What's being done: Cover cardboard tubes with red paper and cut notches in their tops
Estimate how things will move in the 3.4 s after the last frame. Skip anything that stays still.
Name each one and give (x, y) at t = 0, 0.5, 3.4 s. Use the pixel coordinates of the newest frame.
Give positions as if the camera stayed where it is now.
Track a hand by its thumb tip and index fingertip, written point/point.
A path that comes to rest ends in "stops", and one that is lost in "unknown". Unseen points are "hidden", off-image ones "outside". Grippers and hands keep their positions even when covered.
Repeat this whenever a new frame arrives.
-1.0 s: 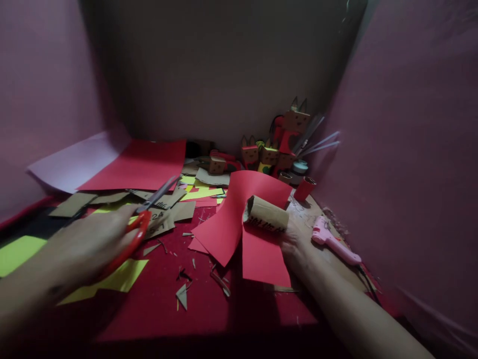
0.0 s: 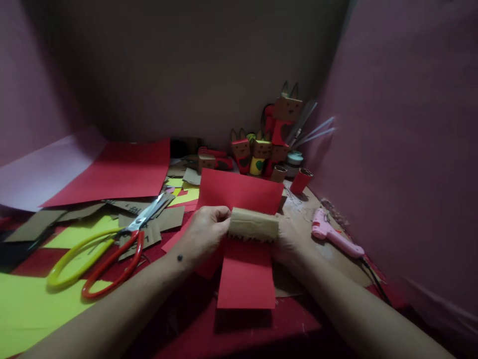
brown cardboard tube with printed characters: (254, 225) (246, 232) (265, 217)
scissors with red and yellow handles: (122, 239) (122, 239) (196, 291)
left hand: (240, 225)/(242, 230) (246, 239)/(247, 229) (190, 332)/(204, 311)
right hand: (252, 213)/(249, 209) (252, 224)/(244, 213) (264, 215)/(264, 198)

